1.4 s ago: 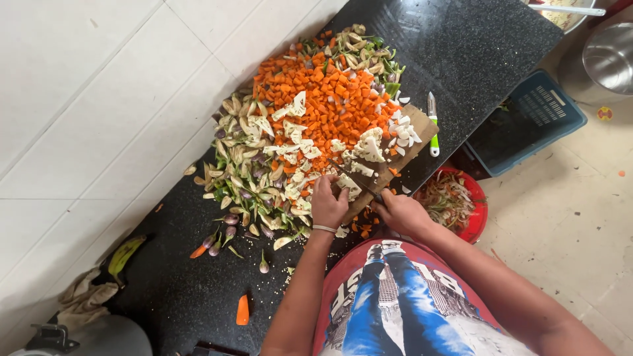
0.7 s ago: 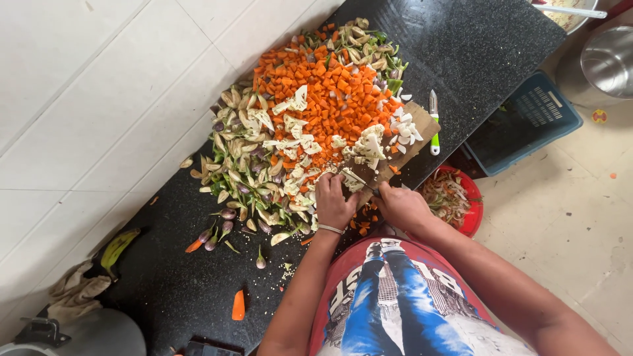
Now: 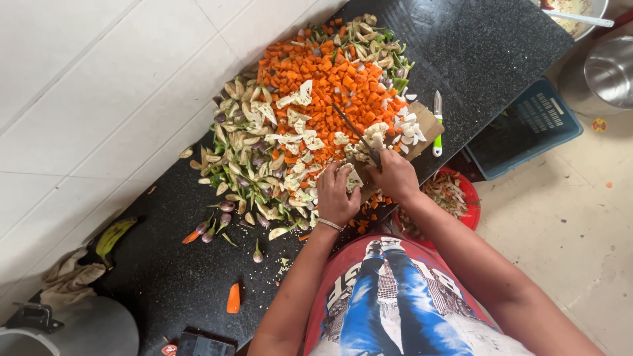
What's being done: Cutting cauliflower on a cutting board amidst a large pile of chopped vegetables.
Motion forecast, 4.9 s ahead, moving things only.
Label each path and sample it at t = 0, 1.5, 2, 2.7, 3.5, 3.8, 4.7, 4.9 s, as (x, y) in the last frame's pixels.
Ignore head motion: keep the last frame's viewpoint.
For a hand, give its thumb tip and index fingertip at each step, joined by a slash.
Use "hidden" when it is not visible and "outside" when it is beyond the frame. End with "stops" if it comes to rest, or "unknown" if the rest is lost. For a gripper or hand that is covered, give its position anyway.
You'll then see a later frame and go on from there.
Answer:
large black-handled knife: (356, 133) (363, 158) (359, 171) (371, 167) (369, 147) (360, 146) (395, 126) (390, 127)
small cauliflower chunk: (351, 178) (352, 176) (350, 175) (368, 162) (364, 177) (361, 180) (364, 191) (363, 198)
left hand: (356, 187)/(347, 169) (334, 177)/(326, 168) (355, 190)/(349, 177) (360, 190)/(354, 187) (358, 183)/(358, 168) (355, 187)/(355, 177) (361, 204)/(355, 194) (361, 208)/(356, 199)
right hand: (368, 169)/(381, 157) (378, 190)/(386, 185) (376, 197)/(388, 191) (379, 192)/(389, 195) (371, 188)/(378, 179) (368, 183)/(372, 178) (379, 180)/(379, 171) (385, 180)/(380, 176)

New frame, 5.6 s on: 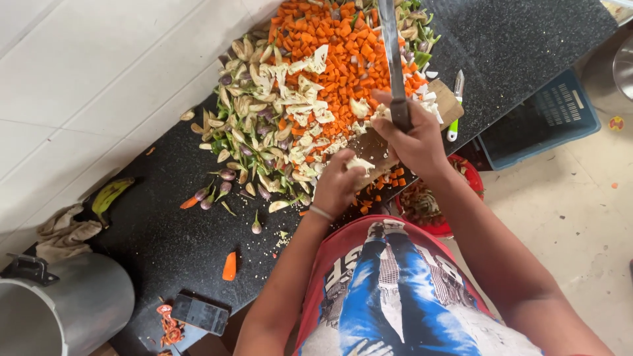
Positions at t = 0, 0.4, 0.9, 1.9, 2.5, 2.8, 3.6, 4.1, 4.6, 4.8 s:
large black-handled knife: (393, 59) (372, 162) (367, 175) (405, 150) (414, 150) (413, 156) (375, 152) (374, 166) (375, 157) (374, 157)
large cauliflower floret: (381, 115) (381, 115) (381, 115) (381, 115) (392, 109) (387, 130) (374, 144) (374, 148) (371, 142) (370, 143)
left hand: (357, 178)/(362, 173) (355, 181)/(350, 173) (352, 178)/(349, 173) (381, 159)/(375, 149) (396, 126)/(388, 89) (390, 144)/(389, 137) (371, 162)/(367, 154) (372, 165)/(369, 150) (372, 169)/(364, 149) (370, 168)/(357, 140)
right hand: (379, 126)/(377, 107) (380, 182)/(391, 178) (374, 190)/(388, 186) (402, 184)/(404, 189) (409, 184)/(410, 191) (407, 184)/(408, 191) (389, 183)/(403, 178) (391, 193)/(402, 188) stops

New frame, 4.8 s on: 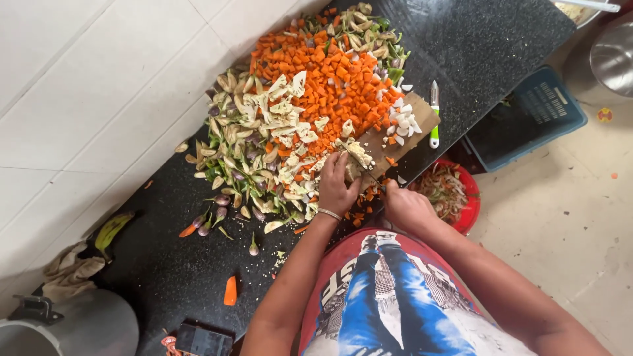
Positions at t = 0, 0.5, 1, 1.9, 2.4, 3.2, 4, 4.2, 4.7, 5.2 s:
large black-handled knife: (363, 168) (365, 164) (360, 165) (364, 177) (382, 155) (379, 158) (352, 173) (359, 184) (377, 158) (395, 157)
large cauliflower floret: (357, 155) (361, 151) (367, 141) stops
left hand: (359, 179)/(344, 154) (356, 182)/(351, 161) (336, 186)/(338, 172) (352, 171)/(344, 165) (376, 172)/(363, 155) (341, 170)/(336, 162) (350, 178)/(345, 174) (349, 178)/(344, 174) (372, 170)/(352, 148) (335, 116)/(303, 95)
right hand: (385, 197)/(394, 193) (378, 192)/(387, 195) (373, 195)/(383, 192) (382, 200)/(394, 197) (386, 187)/(388, 190) (383, 191)/(386, 192) (370, 199)/(382, 192) (374, 208)/(387, 199) (381, 194)/(388, 196) (396, 190)/(400, 195)

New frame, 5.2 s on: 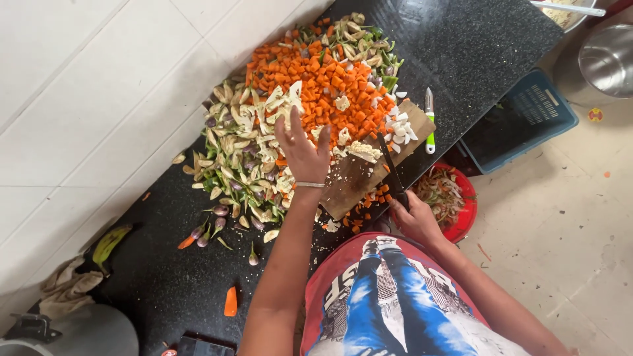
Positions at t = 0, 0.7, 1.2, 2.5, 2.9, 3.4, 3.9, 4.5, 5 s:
large black-handled knife: (391, 168) (375, 172) (366, 172) (359, 183) (359, 183) (360, 187) (355, 183) (371, 146) (348, 132)
large cauliflower floret: (363, 151) (352, 168) (351, 171) (351, 182) (352, 182) (351, 183) (348, 190) (352, 194) (346, 195)
left hand: (331, 129)/(298, 110) (356, 183)/(347, 169) (355, 187)/(346, 170) (350, 189)/(344, 176) (352, 190)/(344, 178) (352, 189)/(343, 181) (352, 193)/(344, 188) (351, 202)/(343, 197) (345, 201)/(338, 193)
right hand: (392, 200)/(396, 206) (384, 203)/(390, 198) (378, 193)/(387, 190) (374, 203)/(387, 199) (372, 204)/(385, 199) (377, 210)/(389, 204) (374, 210)/(384, 203) (372, 183)/(383, 174) (359, 178)/(371, 148)

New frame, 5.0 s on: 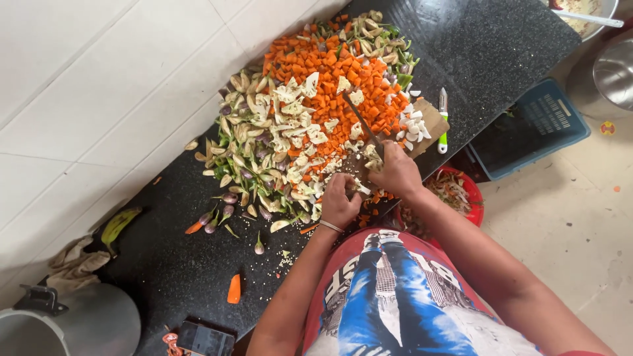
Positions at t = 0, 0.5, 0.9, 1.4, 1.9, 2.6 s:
large black-handled knife: (363, 124) (375, 122) (356, 131) (358, 19) (406, 77) hidden
left hand: (357, 192)/(351, 183) (353, 191)/(347, 180) (362, 181)/(356, 154) (314, 101)/(283, 79) (374, 206)/(372, 178) (376, 193)/(373, 164)
right hand: (371, 170)/(385, 141) (367, 170)/(379, 152) (356, 170)/(365, 162) (351, 87)/(357, 81) (392, 118)/(394, 118) (466, 115)/(476, 105)

